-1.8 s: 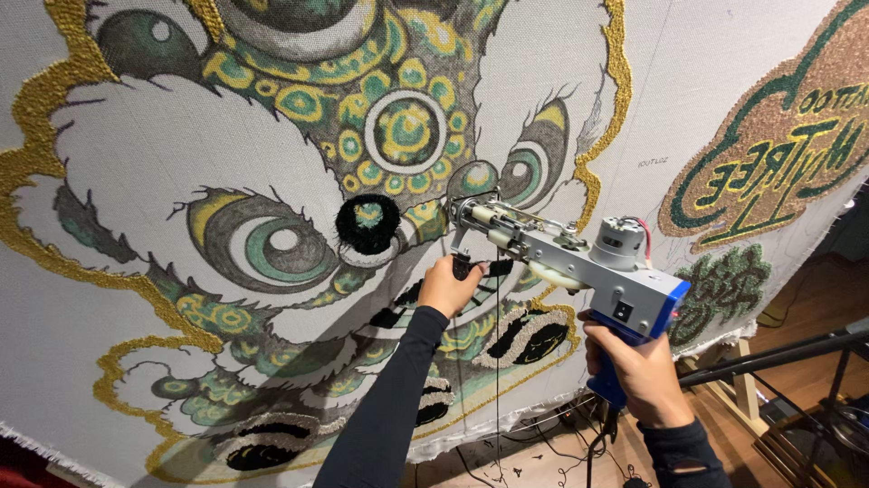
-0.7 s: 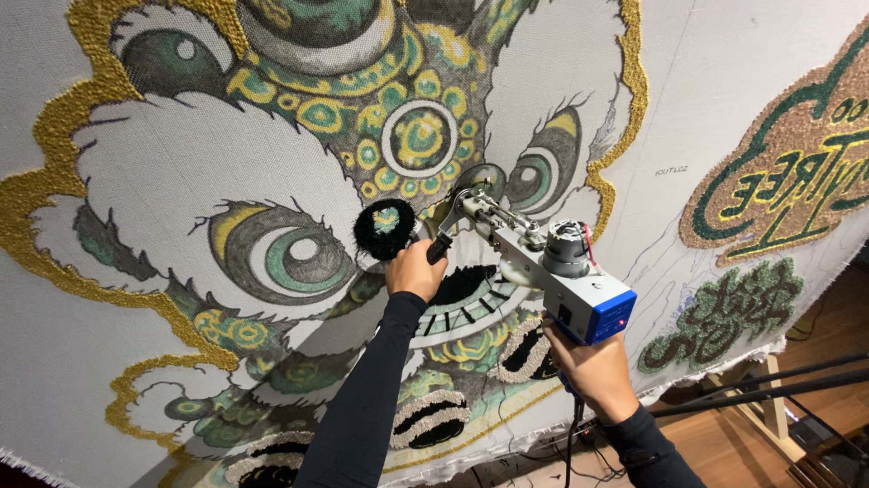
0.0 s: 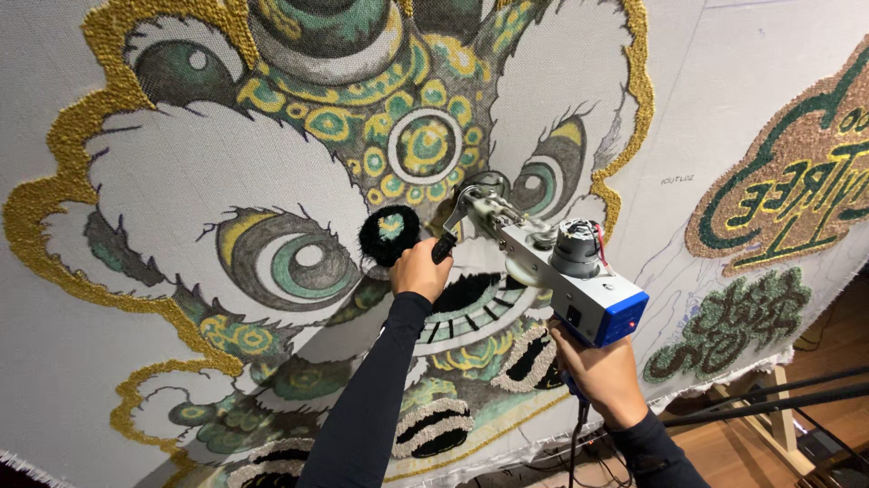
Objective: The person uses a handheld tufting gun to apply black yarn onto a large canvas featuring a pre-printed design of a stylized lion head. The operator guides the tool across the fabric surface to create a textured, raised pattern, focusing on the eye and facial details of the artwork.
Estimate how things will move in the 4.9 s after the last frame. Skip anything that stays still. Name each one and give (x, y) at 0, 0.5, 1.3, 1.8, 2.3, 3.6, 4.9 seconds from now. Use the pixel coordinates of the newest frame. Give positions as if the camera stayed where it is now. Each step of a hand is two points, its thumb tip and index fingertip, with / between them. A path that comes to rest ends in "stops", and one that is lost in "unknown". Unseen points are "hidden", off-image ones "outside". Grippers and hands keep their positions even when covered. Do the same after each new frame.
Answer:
silver and blue tufting gun: (563, 274) (600, 278) (650, 293) (629, 289) (622, 286) (627, 289) (576, 274)
left hand: (449, 257)/(440, 253) (510, 263)/(499, 247) (542, 287)/(545, 284) (527, 291)/(531, 295) (525, 291)/(525, 298) (525, 292)/(523, 300) (466, 265)/(454, 264)
right hand: (552, 331)/(556, 330) (608, 338)/(598, 323) (666, 360)/(643, 342) (641, 352)/(621, 339) (633, 347)/(620, 340) (638, 345)/(619, 335) (577, 324)/(576, 325)

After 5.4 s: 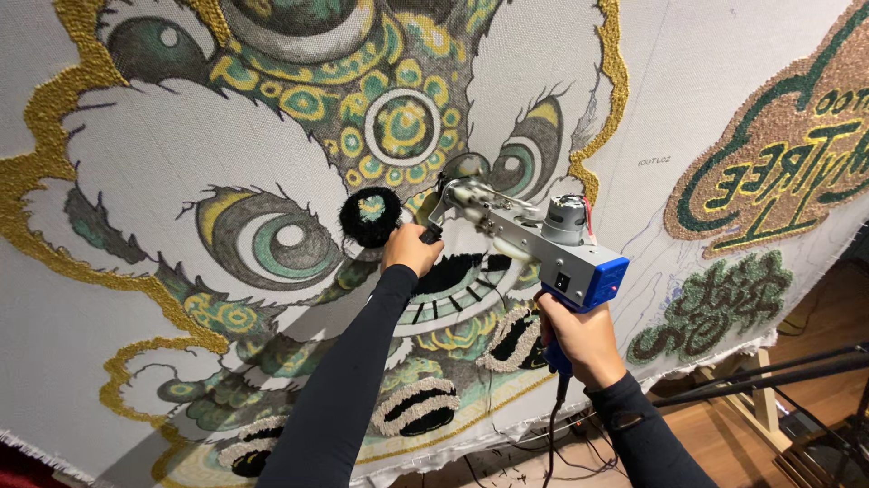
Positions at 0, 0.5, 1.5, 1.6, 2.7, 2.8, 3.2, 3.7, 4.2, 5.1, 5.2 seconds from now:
silver and blue tufting gun: (550, 249) (554, 243) (557, 239) (557, 239) (642, 262) (640, 263) (619, 275) (610, 270) (584, 260) (558, 258) (557, 255)
left hand: (442, 243)/(430, 244) (442, 239)/(432, 239) (446, 232)/(433, 232) (447, 232)/(433, 230) (531, 248)/(532, 248) (530, 254)/(529, 248) (520, 275)/(520, 275) (517, 277)/(517, 277) (499, 266)/(496, 261) (470, 239)/(463, 249) (469, 237)/(462, 249)
right hand: (543, 297)/(546, 302) (546, 294)/(548, 301) (551, 288)/(551, 295) (550, 288)/(550, 294) (655, 329)/(628, 310) (655, 328)/(630, 313) (633, 334)/(610, 324) (624, 329)/(602, 320) (595, 314)/(591, 315) (558, 304)/(557, 306) (557, 302)/(556, 305)

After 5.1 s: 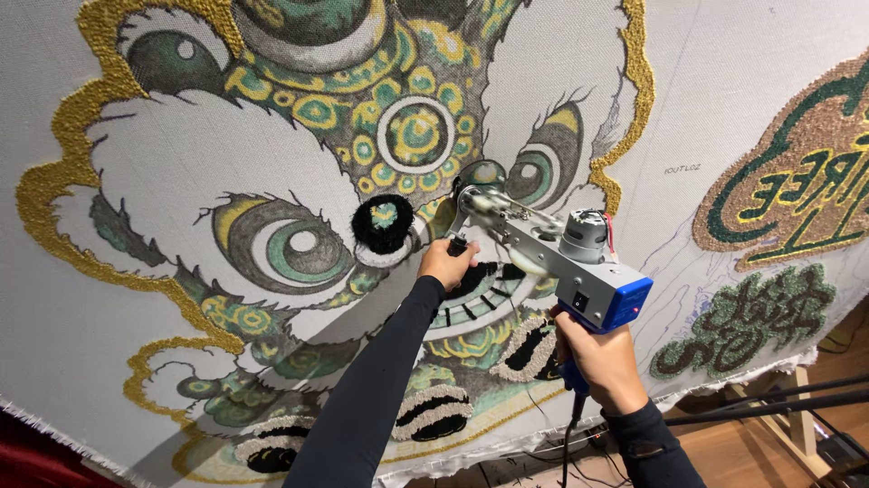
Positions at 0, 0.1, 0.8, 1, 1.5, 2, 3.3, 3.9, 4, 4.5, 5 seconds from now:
silver and blue tufting gun: (565, 267) (564, 264) (567, 247) (568, 246) (620, 259) (664, 283) (621, 290) (577, 271) (566, 271) (548, 273) (555, 268)
left hand: (478, 245)/(471, 255) (476, 243)/(470, 254) (473, 230)/(469, 240) (475, 227)/(473, 239) (523, 250)/(515, 238) (548, 262)/(549, 263) (528, 283)/(529, 278) (495, 268)/(496, 266) (488, 265)/(481, 270) (447, 256)/(440, 254) (443, 251)/(436, 252)
right hand: (560, 315)/(560, 318) (560, 313)/(560, 316) (559, 298)/(561, 301) (561, 297)/(560, 302) (623, 323)/(610, 319) (668, 350)/(650, 344) (626, 347)/(622, 352) (582, 326)/(584, 331) (569, 328)/(574, 327) (539, 328)/(546, 312) (546, 323)/(551, 326)

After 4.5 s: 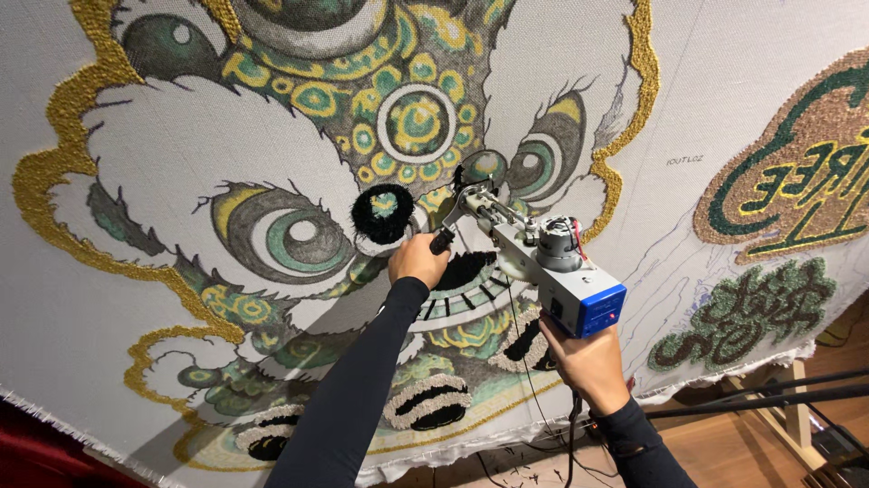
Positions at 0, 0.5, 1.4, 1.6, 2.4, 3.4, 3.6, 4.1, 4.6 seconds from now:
silver and blue tufting gun: (550, 270) (557, 264) (560, 256) (561, 248) (566, 244) (594, 247) (638, 262) (674, 294) (661, 306)
left hand: (448, 250)/(441, 249) (444, 246)/(437, 247) (443, 238)/(436, 242) (443, 234)/(437, 233) (444, 230)/(432, 233) (503, 241)/(497, 242) (531, 255)/(524, 241) (551, 275)/(551, 276) (481, 225)/(496, 235)
right hand: (541, 325)/(548, 309) (548, 320)/(552, 323) (550, 309)/(555, 313) (551, 305)/(555, 305) (554, 300)/(557, 309) (594, 307)/(591, 319) (639, 328)/(633, 335) (671, 363)/(654, 357) (655, 372)/(637, 354)

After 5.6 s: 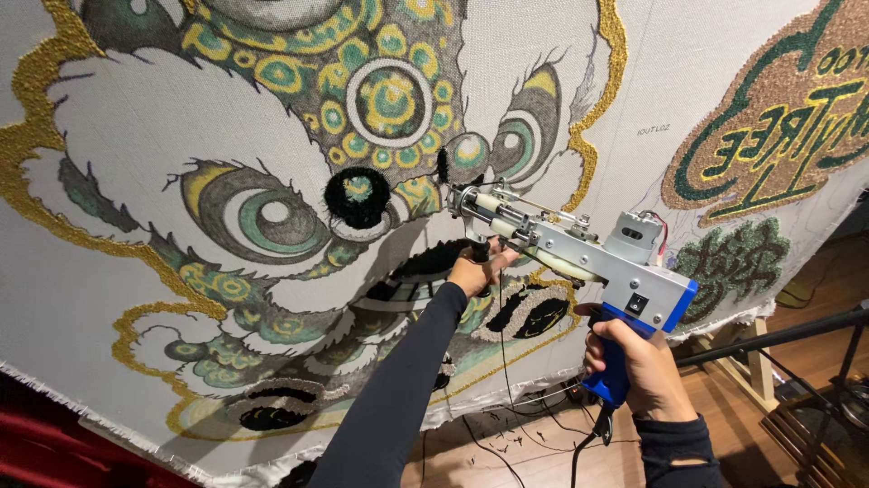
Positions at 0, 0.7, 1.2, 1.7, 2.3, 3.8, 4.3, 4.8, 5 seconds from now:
silver and blue tufting gun: (600, 266) (601, 261) (595, 260) (586, 254) (544, 246) (534, 228) (537, 216) (538, 205) (537, 204)
left hand: (515, 256)/(512, 251) (511, 252)/(511, 260) (509, 253)/(508, 262) (503, 248)/(502, 248) (444, 236)/(428, 233) (413, 206)/(406, 202) (410, 202)/(402, 198) (406, 192)/(399, 191) (407, 193)/(400, 191)
right hand: (599, 326)/(582, 315) (597, 320)/(596, 321) (590, 319)/(573, 311) (582, 310)/(565, 306) (534, 294)/(538, 298) (522, 276)/(524, 276) (525, 270)/(525, 275) (525, 262)/(526, 270) (525, 261)/(526, 270)

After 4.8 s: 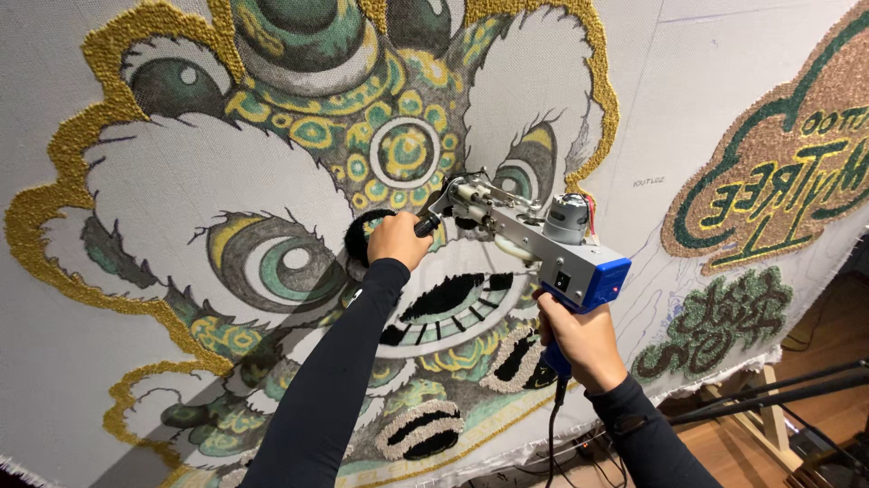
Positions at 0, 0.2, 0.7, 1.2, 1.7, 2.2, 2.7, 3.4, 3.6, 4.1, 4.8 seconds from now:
silver and blue tufting gun: (550, 245) (549, 244) (557, 246) (628, 254) (639, 271) (613, 281) (606, 277) (608, 280) (607, 281) (605, 281) (566, 283)
left hand: (426, 236)/(419, 235) (427, 236)/(420, 234) (439, 245)/(428, 238) (529, 265)/(532, 258) (536, 277)/(542, 275) (525, 296)/(530, 299) (524, 290)/(526, 293) (522, 293)/(522, 293) (520, 292)/(519, 292) (519, 290)/(520, 294) (495, 285)/(494, 287)
right hand: (544, 296)/(544, 304) (543, 295)/(544, 304) (551, 297)/(552, 304) (636, 317)/(613, 308) (648, 332)/(634, 327) (623, 335)/(606, 330) (615, 330)/(601, 328) (617, 332)/(602, 330) (612, 331)/(599, 329) (611, 332)/(595, 329) (570, 330)/(568, 320)

